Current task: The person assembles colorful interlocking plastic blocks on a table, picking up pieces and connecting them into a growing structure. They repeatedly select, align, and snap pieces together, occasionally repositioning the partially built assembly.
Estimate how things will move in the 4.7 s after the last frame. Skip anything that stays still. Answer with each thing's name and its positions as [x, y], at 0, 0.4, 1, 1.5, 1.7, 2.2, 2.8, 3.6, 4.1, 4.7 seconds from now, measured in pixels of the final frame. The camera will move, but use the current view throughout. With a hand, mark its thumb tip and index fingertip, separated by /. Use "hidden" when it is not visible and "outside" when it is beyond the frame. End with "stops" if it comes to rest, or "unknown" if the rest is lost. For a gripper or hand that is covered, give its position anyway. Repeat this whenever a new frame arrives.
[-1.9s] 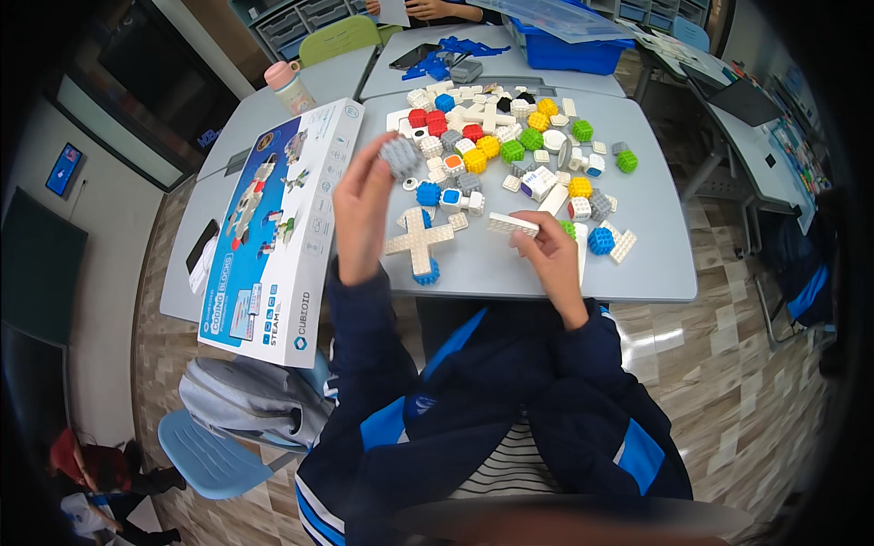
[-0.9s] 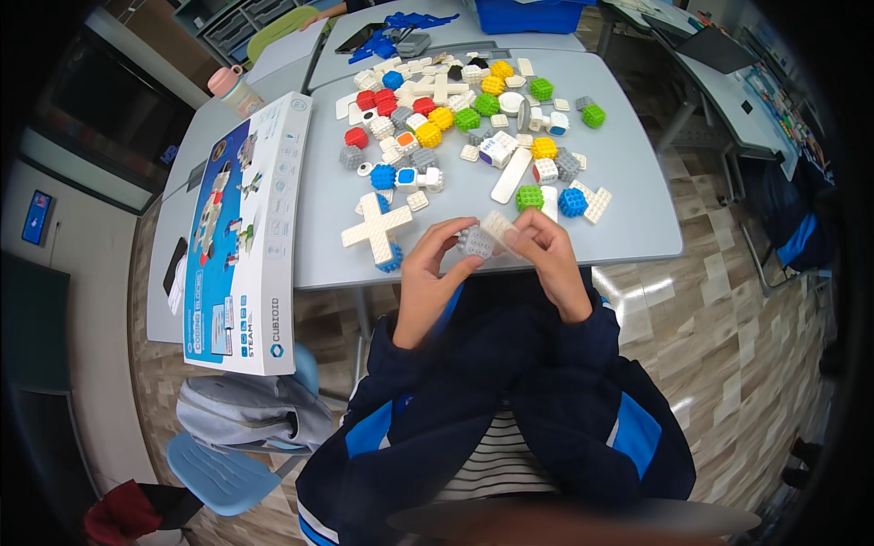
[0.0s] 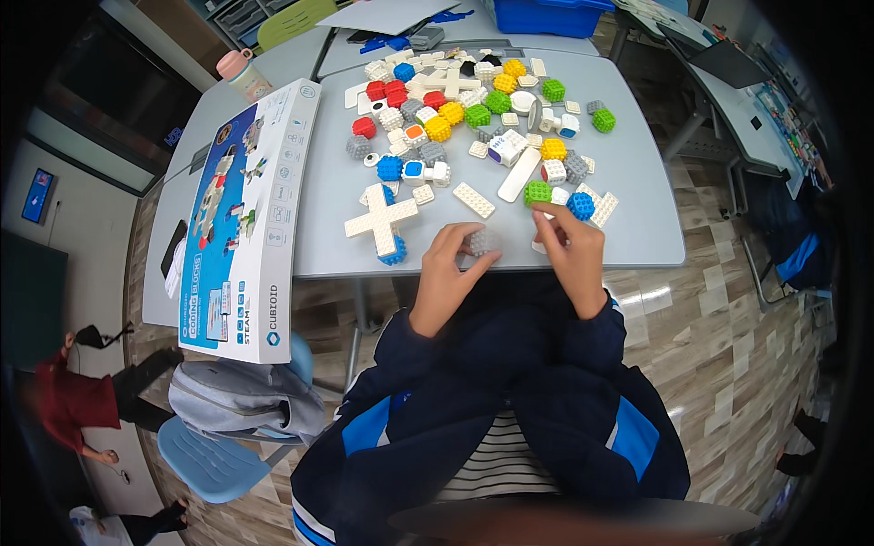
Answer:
long white rounded plate: [519, 175] [515, 179] [501, 193] [516, 233] [507, 241] [511, 199] [477, 188] stops
right hand: [535, 223]/[536, 211] [522, 199]/[510, 181] [512, 195]/[507, 181] [516, 237]/[517, 225] [504, 245]/[502, 232] [506, 222]/[508, 193] [488, 192]/[492, 164] [464, 102]/[454, 93] [434, 80]/[426, 78] [430, 80]/[429, 60]

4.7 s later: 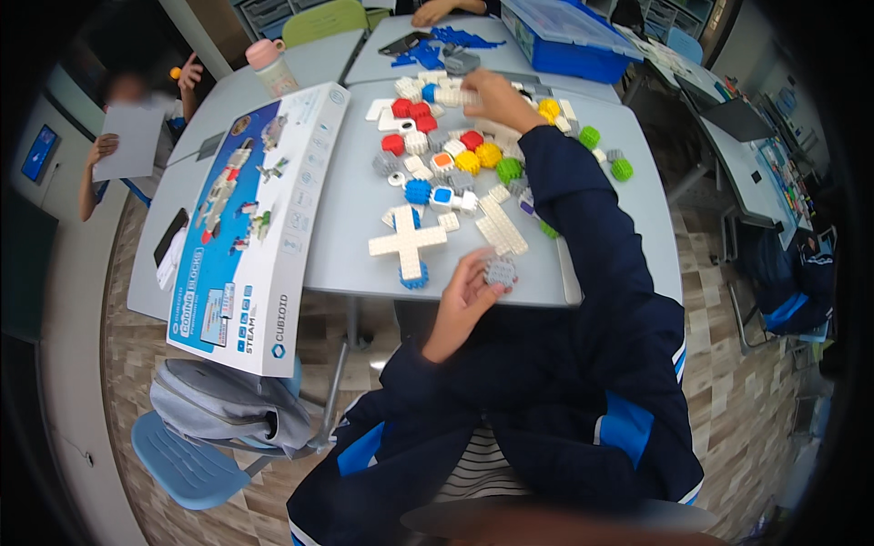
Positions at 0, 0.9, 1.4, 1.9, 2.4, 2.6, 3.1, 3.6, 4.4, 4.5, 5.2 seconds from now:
gray studded cube: [500, 273] [493, 286] [498, 288] [492, 288] [491, 286] [484, 284] [466, 288] [445, 256] stops
long white studded beam: [457, 97] [534, 294] [533, 301] [536, 299] [534, 300] [525, 301] [505, 306] [478, 258] stops
left hand: [500, 286]/[495, 247] [506, 308]/[494, 261] [505, 309]/[498, 262] [498, 304]/[488, 261] [503, 304]/[488, 258] [502, 300]/[489, 259] [485, 297]/[469, 260] [423, 287]/[392, 265] [418, 276]/[395, 252] [415, 280]/[387, 250] [431, 267]/[435, 231]
right hand: [462, 107]/[464, 87] [532, 290]/[516, 282] [526, 298]/[511, 278] [529, 297]/[511, 270] [527, 303]/[511, 271] [517, 305]/[505, 273] [495, 319]/[498, 283] [468, 269]/[469, 249] [464, 266]/[465, 244] [464, 266]/[465, 245] [465, 269]/[472, 249]

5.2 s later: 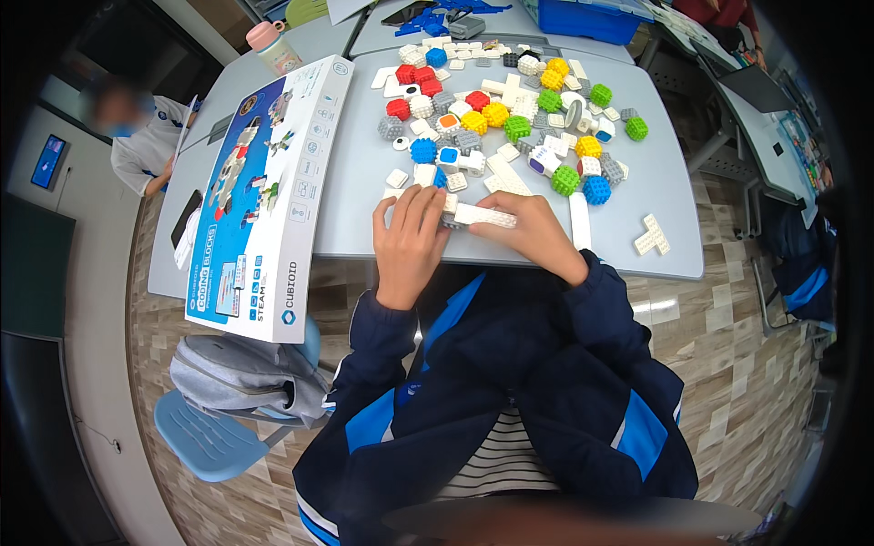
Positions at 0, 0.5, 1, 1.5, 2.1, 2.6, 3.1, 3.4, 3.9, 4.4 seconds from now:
gray studded cube: [453, 220] [459, 225] [465, 224] [465, 227] [467, 231] [468, 234] [469, 236] [468, 229] [465, 225] [468, 215]
long white studded beam: [488, 217] [497, 220] [502, 219] [503, 220] [501, 216] [514, 233] [511, 240] [510, 231] [513, 230] [513, 212]
white cross with blue cubes: [419, 199] [426, 203] [433, 205] [433, 205] [431, 204] [435, 205] [437, 204] [435, 199] stops
left hand: [441, 229]/[442, 192] [450, 234]/[451, 198] [456, 232]/[460, 199] [459, 237]/[461, 196] [453, 233]/[457, 197] [454, 239]/[459, 198] [453, 240]/[457, 201] [453, 236]/[462, 195] [447, 238]/[420, 202] [444, 239]/[418, 222]
right hand: [473, 229]/[482, 209] [486, 235]/[492, 215] [490, 231]/[495, 212] [489, 231]/[493, 215] [485, 228]/[492, 220] [463, 214]/[470, 227] [464, 215]/[468, 223] [465, 207]/[465, 219] [473, 204]/[470, 212] [528, 207]/[520, 200]

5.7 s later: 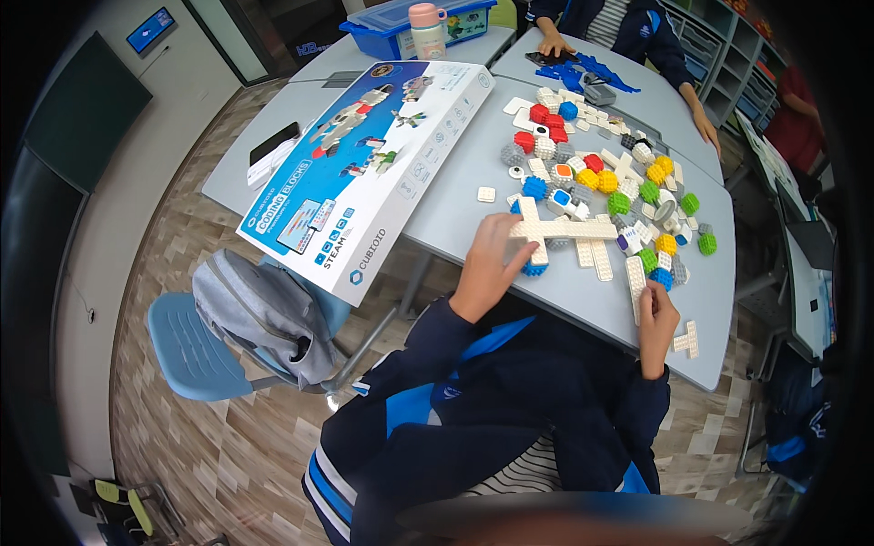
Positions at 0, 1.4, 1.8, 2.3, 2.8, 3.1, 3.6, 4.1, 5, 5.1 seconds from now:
long white studded beam: [590, 231] [615, 226] [613, 217] [609, 215] [610, 220] [611, 232] [622, 230] stops
white cross with blue cubes: [534, 229] [577, 270] [577, 267] [573, 265] [570, 268] [553, 259] [553, 242] [553, 237] [574, 236] [574, 236]
long white rounded plate: [636, 285] [608, 255] [615, 259] [625, 283] stops
green studded cube: [647, 259] [647, 259] [647, 259] [647, 259] [657, 257] [662, 261] [663, 262] [664, 259] [779, 350] hidden
left hand: [534, 249]/[519, 220] [569, 282]/[584, 270] [570, 279]/[583, 265] [565, 279]/[578, 259] [558, 279]/[571, 266] [535, 262]/[542, 257] [531, 231]/[539, 233] [530, 229]/[538, 229] [539, 222]/[521, 253] [620, 135]/[577, 192]
right hand: [646, 288]/[643, 285] [618, 276]/[620, 257] [626, 283]/[631, 265] [640, 282]/[650, 268] [642, 263]/[662, 251] [645, 266]/[665, 255] [645, 267]/[666, 256] [646, 269]/[667, 253] [746, 380]/[744, 316] [793, 441]/[803, 346]

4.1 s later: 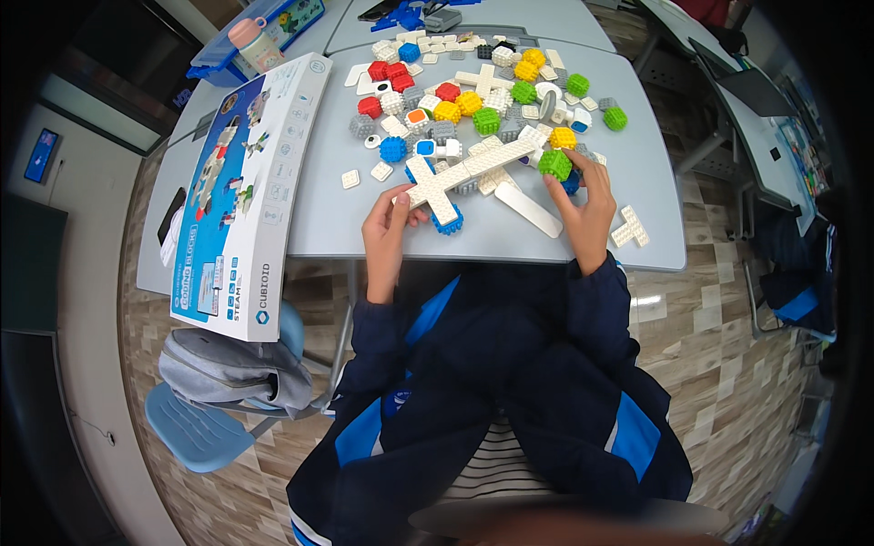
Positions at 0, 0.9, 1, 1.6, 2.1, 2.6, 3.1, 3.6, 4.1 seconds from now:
green studded cube: [554, 165] [694, 254] [788, 344] [747, 509] outside [679, 477] [498, 133] [436, 165] [432, 171]
left hand: [402, 193]/[416, 187] [333, 219]/[342, 251] [288, 113]/[315, 187] outside/[716, 502] unknown
right hand: [549, 179]/[567, 153] [695, 293]/[669, 208] [785, 376]/[772, 235] [719, 512]/[793, 449] [675, 511]/outside [674, 499]/[698, 479] [509, 145]/[507, 97] [442, 183]/[424, 148] [445, 184]/[425, 160]

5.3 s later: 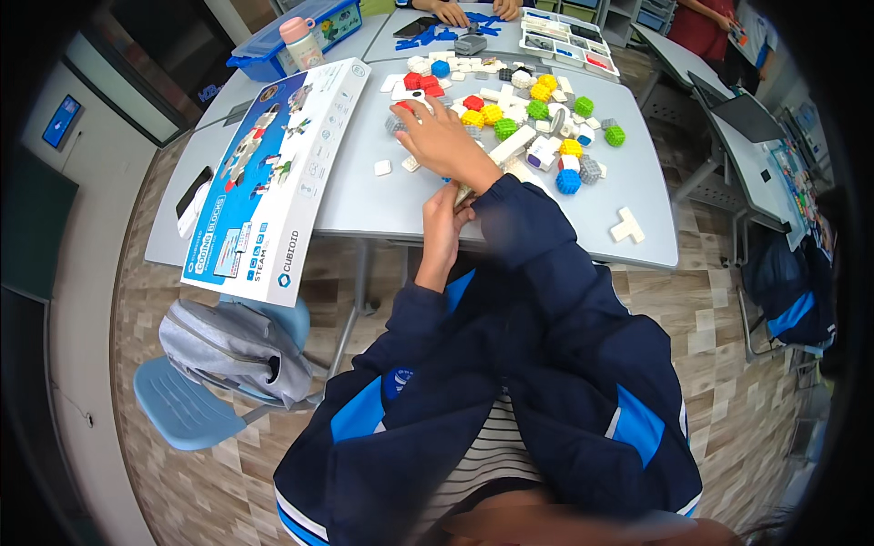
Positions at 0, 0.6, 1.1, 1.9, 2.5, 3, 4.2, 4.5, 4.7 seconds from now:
long white studded beam: [512, 145] [491, 131] [490, 132] [487, 130] [486, 130] [484, 132] [494, 124] [499, 129] [499, 131]
white cross with blue cubes: [466, 191] [478, 182] [477, 182] [478, 180] [477, 180] [475, 180] [486, 191] [502, 201] [500, 202]
long white rounded plate: [538, 198] [538, 198] [538, 198] [538, 198] [538, 198] [533, 235] [559, 195] stops
green studded cube: hidden [478, 174] [478, 173] [478, 172] [478, 172] [476, 172] [488, 183] [502, 193] [501, 194]
blue studded cube: [568, 182] [568, 179] [507, 179] [506, 177] [515, 136] [509, 146] [495, 148] [503, 158] [503, 160]
left hand: [453, 180]/[471, 184] [474, 196]/[481, 181] [473, 195]/[482, 178] [476, 195]/[484, 176] [476, 196]/[482, 177] [474, 196]/[481, 177] [480, 150]/[483, 148] [489, 161]/[495, 157] [491, 168]/[497, 163]
right hand: [401, 135]/[395, 110] [561, 176]/[577, 167] [508, 186]/[508, 163] [512, 186]/[508, 170] [534, 150]/[533, 137] [538, 227]/[539, 214] [496, 155]/[487, 133] [506, 163]/[495, 143] [509, 165]/[499, 147]

